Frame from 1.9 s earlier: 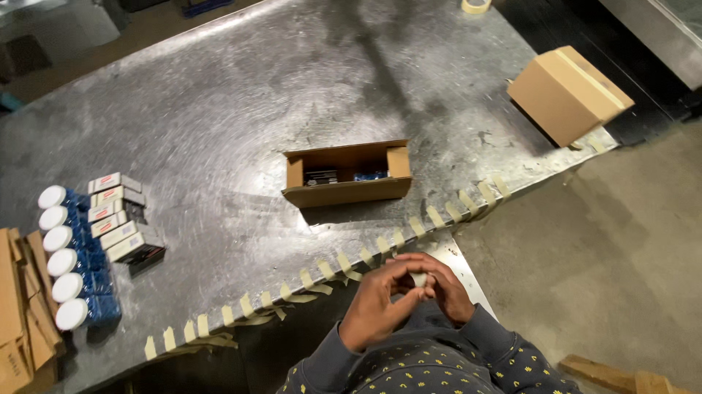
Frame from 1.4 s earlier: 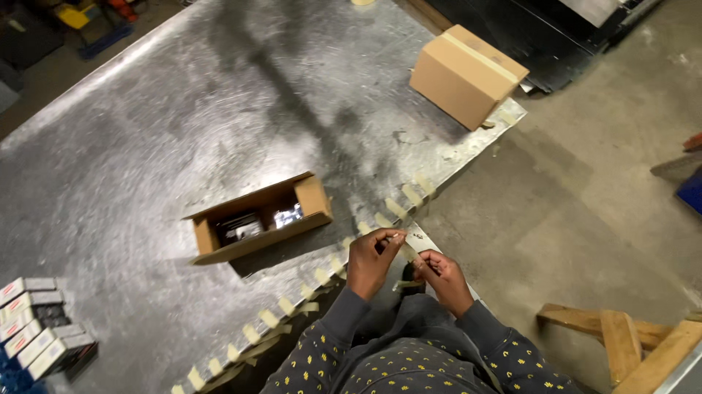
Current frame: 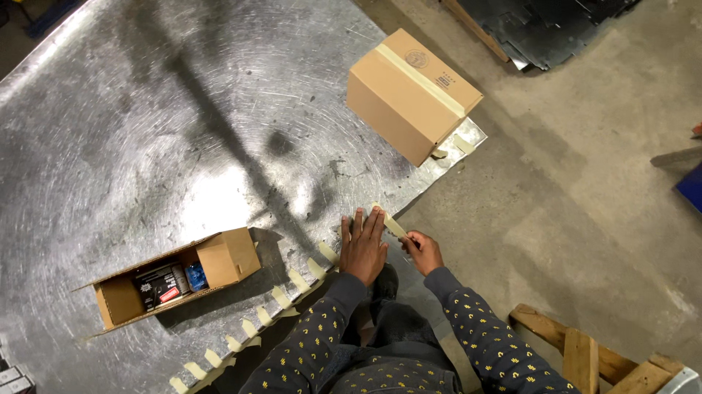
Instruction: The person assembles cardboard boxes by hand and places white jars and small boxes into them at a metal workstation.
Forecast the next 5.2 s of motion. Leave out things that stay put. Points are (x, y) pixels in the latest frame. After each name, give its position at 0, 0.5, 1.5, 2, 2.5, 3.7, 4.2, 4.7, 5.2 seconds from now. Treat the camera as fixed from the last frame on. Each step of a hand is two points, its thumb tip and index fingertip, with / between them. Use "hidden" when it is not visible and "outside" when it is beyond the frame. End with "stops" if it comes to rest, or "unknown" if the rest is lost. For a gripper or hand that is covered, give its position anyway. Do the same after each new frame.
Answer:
masking tape strip: (394, 227) (399, 234) (382, 212) stops
masking tape strip: hidden hidden hidden (186, 319) outside (380, 283) (410, 224) (410, 219) (396, 198)
left hand: (387, 246)/(383, 212) (381, 244)/(379, 209) (212, 297)/(201, 284) (205, 309)/(202, 308) outside (376, 250)/(373, 243) (393, 201)/(391, 199) (393, 194)/(383, 186) (359, 195)/(357, 199)
right hand: (402, 238)/(403, 242) (419, 259)/(418, 258) (274, 298)/(278, 291) (223, 299)/(221, 283) (219, 300)/(217, 276) (395, 291)/(385, 300) (425, 241)/(421, 248) (424, 246)/(425, 249) (414, 265)/(412, 273)

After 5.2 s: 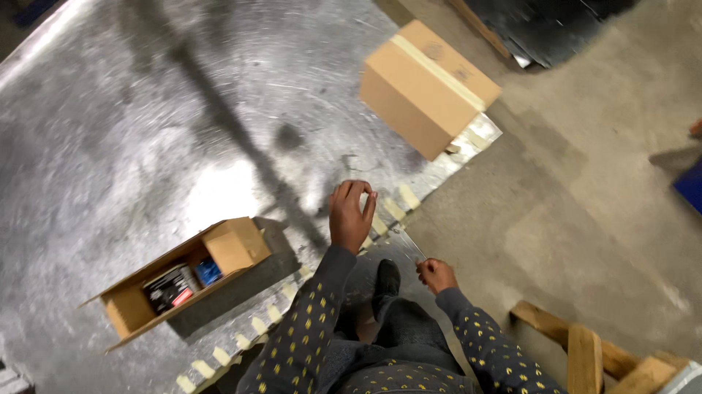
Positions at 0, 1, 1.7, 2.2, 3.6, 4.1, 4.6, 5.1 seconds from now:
long narrow cardboard box: (181, 282) (186, 282) (175, 297) (198, 282) (221, 260) stops
blue jar with white lid: (208, 271) (208, 271) (208, 271) (208, 271) (244, 278) (220, 251) (138, 278) outside
small black and white product box: (172, 289) (172, 289) (172, 289) (175, 288) (183, 317) (166, 298) (67, 352) outside
left hand: (372, 193)/(370, 197) (240, 259)/(238, 253) (237, 292)/(245, 280) (200, 284)/(194, 273) (185, 324)/(178, 300) (175, 304)/(155, 282) (71, 368)/(17, 365) outside
right hand: (421, 263)/(418, 271) (259, 261)/(260, 241) (223, 280)/(226, 287) (233, 287)/(225, 259) (248, 283)/(274, 263) (232, 259)/(218, 225) (153, 276)/(130, 242) outside/(11, 384)

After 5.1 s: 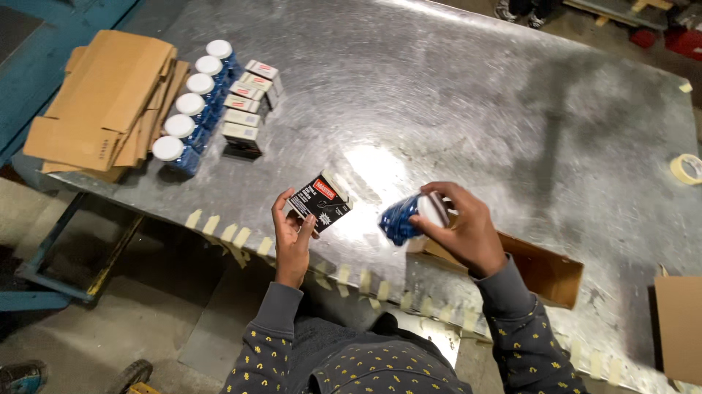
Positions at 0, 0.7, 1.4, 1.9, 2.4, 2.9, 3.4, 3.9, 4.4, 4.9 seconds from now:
long narrow cardboard box: (499, 266) (499, 266) (499, 266) (499, 266) (499, 266) (499, 266) (499, 266) (497, 256) (481, 241) (481, 241)
blue jar with white lid: (414, 217) (278, 221) (296, 232) (269, 201) (178, 192) (172, 179) stops
small black and white product box: (319, 204) (241, 172) (256, 155) (247, 147) stops
left hand: (309, 215)/(288, 190) (248, 192)/(239, 175) (256, 164)/(238, 147) (276, 227)/(272, 190) (202, 204)/(170, 192) (194, 186)/(162, 184) (305, 224)/(304, 211) (416, 261)/(419, 228) (416, 225)/(417, 217) (415, 211)/(411, 209)
right hand: (412, 221)/(423, 190) (290, 226)/(294, 199) (302, 239)/(312, 217) (278, 210)/(292, 187) (239, 214)/(246, 187) (309, 243)/(315, 227) (418, 265)/(423, 254) (547, 313)/(568, 312) (539, 296)/(548, 282) (541, 280)/(574, 259)

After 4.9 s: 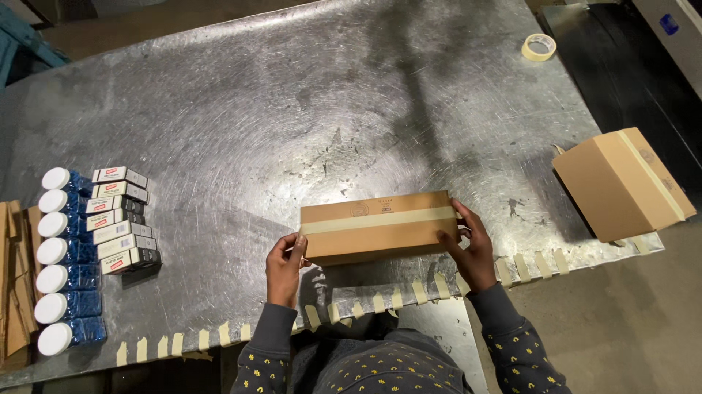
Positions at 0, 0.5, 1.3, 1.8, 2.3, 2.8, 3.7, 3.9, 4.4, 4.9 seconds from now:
long narrow cardboard box: (378, 228) (377, 230) (370, 228) (377, 221) (347, 220) (355, 220) stops
masking tape strip: (378, 220) (375, 224) (378, 223) (391, 224) (441, 218) (522, 324) (618, 292) (609, 283) (604, 272) (583, 269)
left hand: (304, 237)/(304, 234) (296, 237)/(296, 238) (305, 228)/(307, 229) (355, 220)/(357, 212) (441, 189)/(447, 184) (521, 305)/(515, 311) (578, 267)/(570, 263) (574, 261)/(564, 253) (571, 254)/(560, 236) (577, 247)/(557, 233)
right hand: (440, 235)/(456, 201) (431, 232)/(453, 207) (414, 231)/(430, 207) (409, 225)/(451, 197) (416, 222)/(453, 200) (501, 328)/(510, 304) (573, 312)/(571, 312) (566, 299)/(565, 299) (554, 291)/(553, 292) (535, 299)/(534, 300)

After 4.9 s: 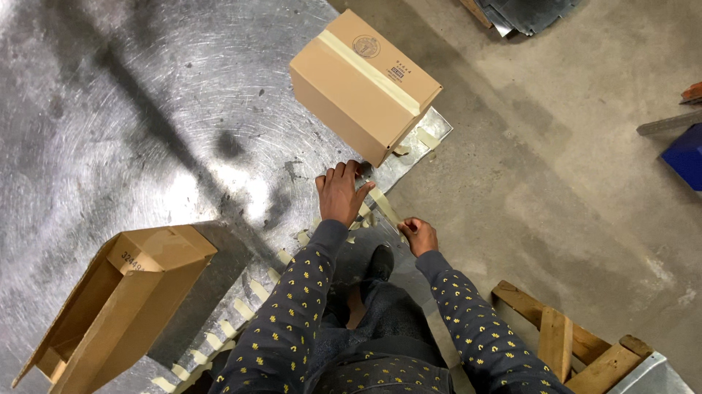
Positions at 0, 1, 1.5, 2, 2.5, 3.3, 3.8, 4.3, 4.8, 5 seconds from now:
long narrow cardboard box: (118, 306) (127, 312) (141, 302) (150, 323) outside outside outside outside outside outside
masking tape strip: (385, 206) (378, 191) (378, 191) (378, 191) hidden hidden hidden hidden hidden hidden
left hand: (376, 182)/(357, 174) (64, 368)/(66, 366) (114, 343)/(84, 347) (123, 363)/(58, 377) outside outside outside outside outside outside
right hand: (398, 224)/(401, 223) (247, 254)/(245, 251) (122, 278)/(119, 213) (164, 280)/(167, 246) (124, 327)/(122, 305) (162, 335)/(140, 313) (139, 334)/(125, 328) outside outside outside

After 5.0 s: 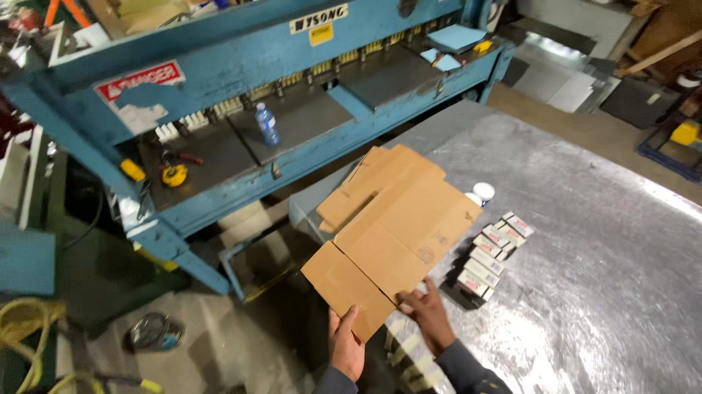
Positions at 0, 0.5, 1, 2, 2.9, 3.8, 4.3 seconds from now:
long narrow cardboard box: (393, 241) (368, 190) (370, 183) (450, 196) hidden hidden hidden
left hand: (353, 307)/(342, 293) (346, 245)/(332, 250) (351, 234)/(353, 245) outside outside outside outside
right hand: (403, 293)/(417, 278) (377, 242)/(388, 227) (382, 241)/(396, 227) outside outside unknown

